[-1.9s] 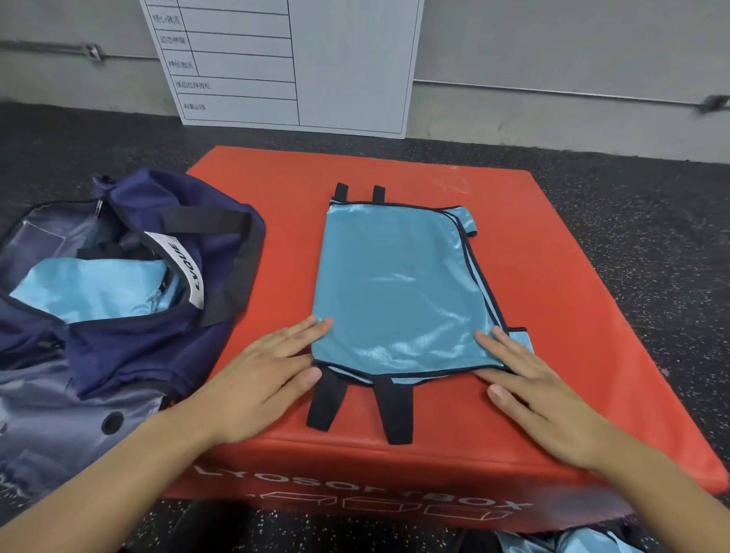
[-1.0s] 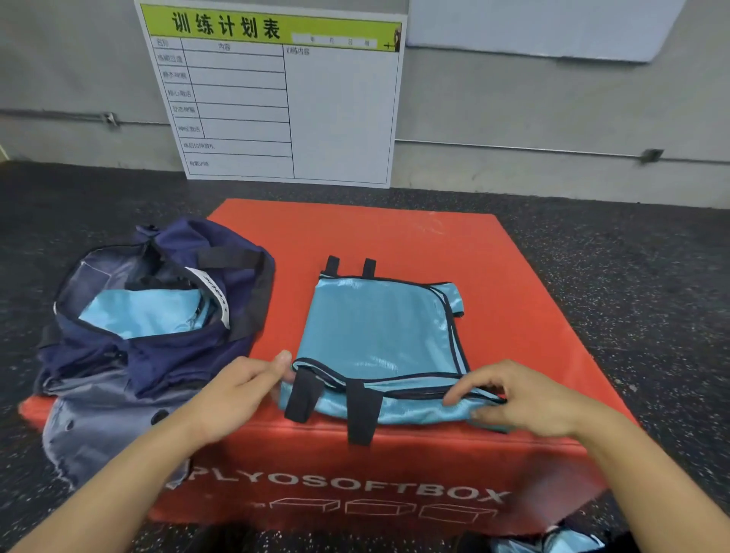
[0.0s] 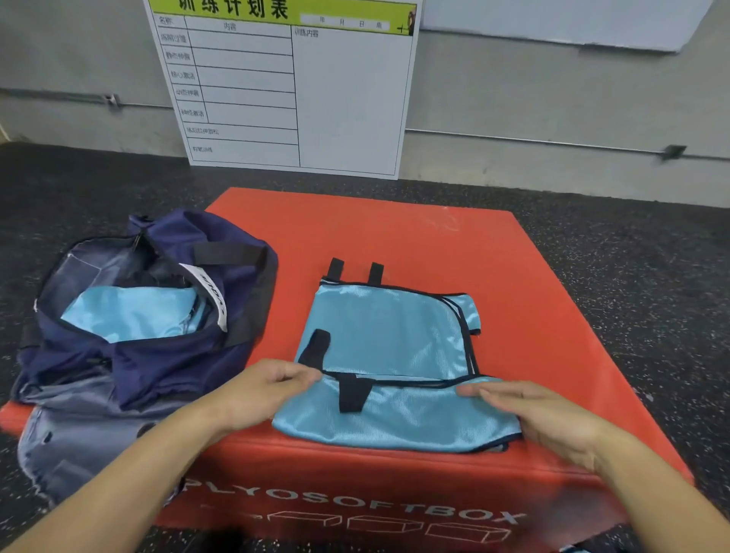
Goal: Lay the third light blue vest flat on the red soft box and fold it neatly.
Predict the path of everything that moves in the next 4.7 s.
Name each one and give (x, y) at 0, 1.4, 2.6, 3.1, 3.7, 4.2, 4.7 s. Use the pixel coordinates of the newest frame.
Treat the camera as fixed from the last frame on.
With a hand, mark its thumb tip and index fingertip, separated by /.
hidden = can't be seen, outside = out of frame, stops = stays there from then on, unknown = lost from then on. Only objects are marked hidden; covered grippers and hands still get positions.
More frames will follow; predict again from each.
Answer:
light blue vest with black trim: (394, 367) (391, 365) (390, 333) (390, 327) (387, 333) (386, 332) (383, 328)
left hand: (316, 376)/(328, 377) (307, 373)/(329, 357) (320, 304)/(328, 281) (338, 307)/(332, 284) (345, 318)/(330, 292) (346, 321)/(339, 295) (351, 316)/(340, 282)
right hand: (481, 392)/(458, 391) (471, 393)/(457, 376) (456, 315)/(440, 298) (445, 306)/(450, 276) (440, 309)/(449, 289) (421, 312)/(425, 293) (408, 313)/(405, 290)

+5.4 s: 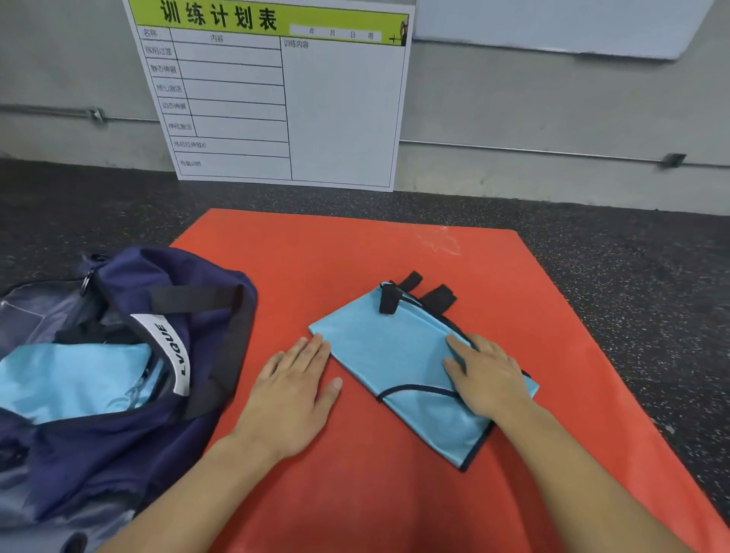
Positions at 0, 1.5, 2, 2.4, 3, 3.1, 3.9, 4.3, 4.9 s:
light blue vest with black trim: (416, 371) (370, 422) (370, 423) (370, 423) (370, 423) (370, 423) (369, 421) (367, 405) (367, 367)
left hand: (336, 380)/(329, 335) (338, 453)/(340, 397) (341, 458)/(341, 397) (329, 466)/(331, 402) (275, 548)/(288, 468) outside/(272, 479) (272, 544)/(295, 495) (289, 484)/(310, 430) (308, 386)/(322, 378)
right hand: (447, 357)/(451, 334) (379, 363)/(392, 331) (414, 350)/(445, 322) (419, 372)/(447, 341) (472, 534)/(449, 450) outside/(458, 476) outside/(435, 529) (438, 490)/(413, 458) (412, 404)/(401, 375)

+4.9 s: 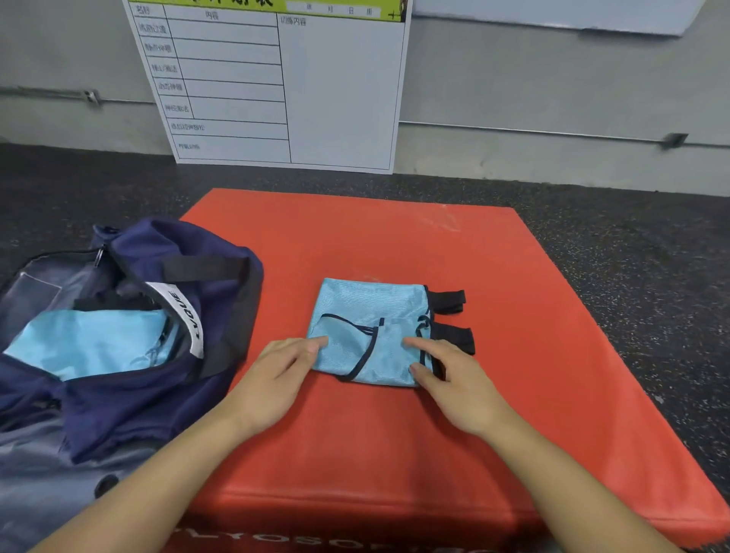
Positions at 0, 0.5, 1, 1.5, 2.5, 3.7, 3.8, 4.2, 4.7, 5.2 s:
light blue vest with black trim: (371, 333) (372, 334) (376, 381) (380, 417) (373, 390) (376, 393) (372, 395) (372, 395) (372, 395) (373, 400)
left hand: (316, 348)/(328, 342) (332, 361)/(334, 335) (330, 398)/(338, 366) (312, 450)/(319, 401) (317, 394)/(320, 348) (285, 415)/(283, 378) (284, 422)/(283, 378) (281, 442)/(283, 392) (295, 432)/(297, 383) (299, 440)/(301, 376)
right hand: (414, 365)/(402, 339) (417, 365)/(406, 330) (427, 414)/(405, 379) (442, 446)/(440, 391) (431, 377)/(416, 337) (316, 378)/(334, 334) (310, 377)/(328, 334) (291, 380)/(312, 335) (332, 461)/(340, 400) (416, 500)/(400, 442)

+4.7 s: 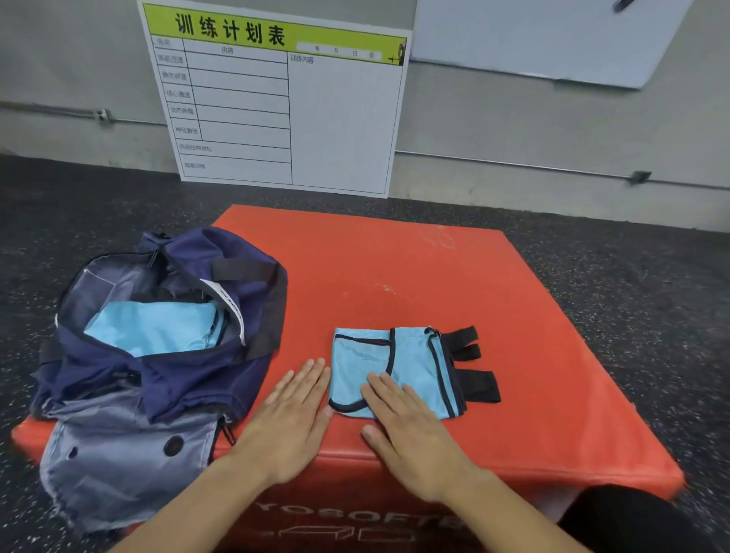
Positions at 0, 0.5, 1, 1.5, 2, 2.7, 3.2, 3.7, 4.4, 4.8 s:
light blue vest with black trim: (394, 369) (398, 374) (422, 361) (427, 350) (432, 357) (412, 378) (408, 384) (401, 383) (394, 364) (334, 339)
left hand: (330, 404)/(327, 367) (336, 408)/(331, 361) (347, 406)/(345, 358) (371, 402)/(378, 360) (384, 407)/(390, 399) (383, 392)/(393, 394) (371, 392)/(384, 364) (383, 388)/(391, 377) (354, 385)/(373, 349) (300, 362)/(316, 315)
right hand: (364, 425)/(365, 380) (434, 453)/(417, 412) (452, 447)/(428, 426) (425, 421)/(410, 401) (467, 363)/(442, 391) (447, 403)/(436, 398) (445, 388)/(425, 366) (417, 394)/(404, 377) (427, 382)/(416, 349) (373, 365)/(367, 323)

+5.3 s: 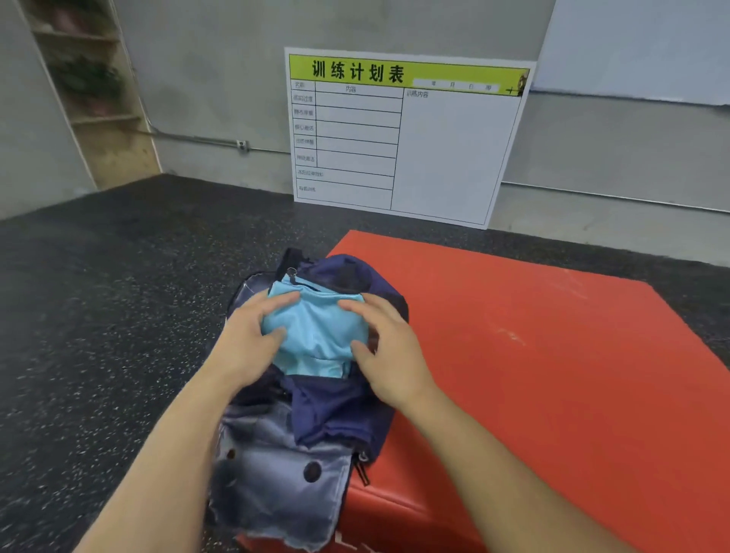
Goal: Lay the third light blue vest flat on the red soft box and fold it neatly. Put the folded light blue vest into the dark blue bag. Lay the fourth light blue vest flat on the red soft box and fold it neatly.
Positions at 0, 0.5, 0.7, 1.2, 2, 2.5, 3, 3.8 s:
light blue vest with black trim: (315, 323) (297, 341) (293, 340) (286, 349) (291, 361) (318, 370) (318, 370) hidden
left hand: (278, 336)/(300, 297) (263, 337)/(277, 303) (262, 332)/(272, 299) (244, 330)/(262, 284) (283, 344)/(286, 320) (317, 330)/(314, 305) (591, 445)/(567, 387) outside
right hand: (358, 345)/(340, 304) (333, 361)/(323, 319) (328, 364)/(321, 324) (337, 344)/(324, 334) (310, 350)/(313, 328) (347, 376)/(350, 331) (655, 479)/(644, 407) outside

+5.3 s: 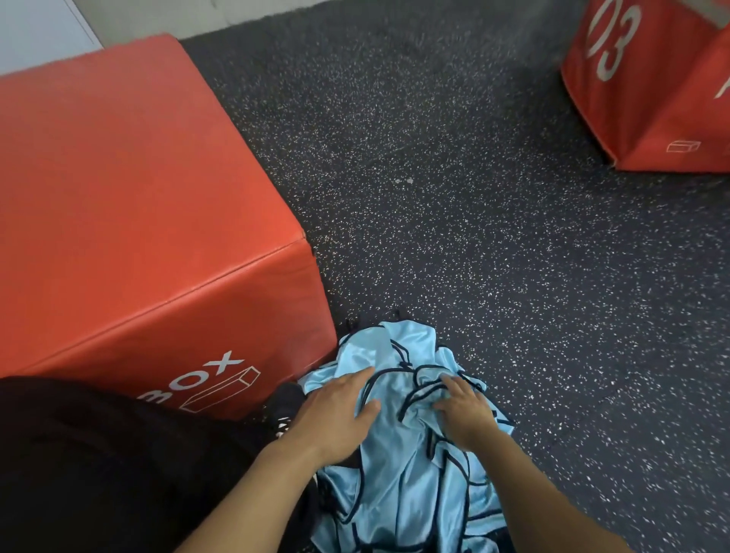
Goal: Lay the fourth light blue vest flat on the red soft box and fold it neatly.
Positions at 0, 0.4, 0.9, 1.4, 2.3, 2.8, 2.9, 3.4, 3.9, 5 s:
light blue vest with black trim: (411, 445) (414, 440) (417, 458) (406, 474) hidden hidden hidden hidden hidden hidden
left hand: (379, 396)/(373, 359) (374, 394)/(369, 357) (377, 398)/(372, 363) (394, 329)/(385, 246) unknown
right hand: (441, 413)/(433, 408) (459, 419)/(437, 407) (464, 401)/(450, 397) (458, 304)/(440, 303) unknown

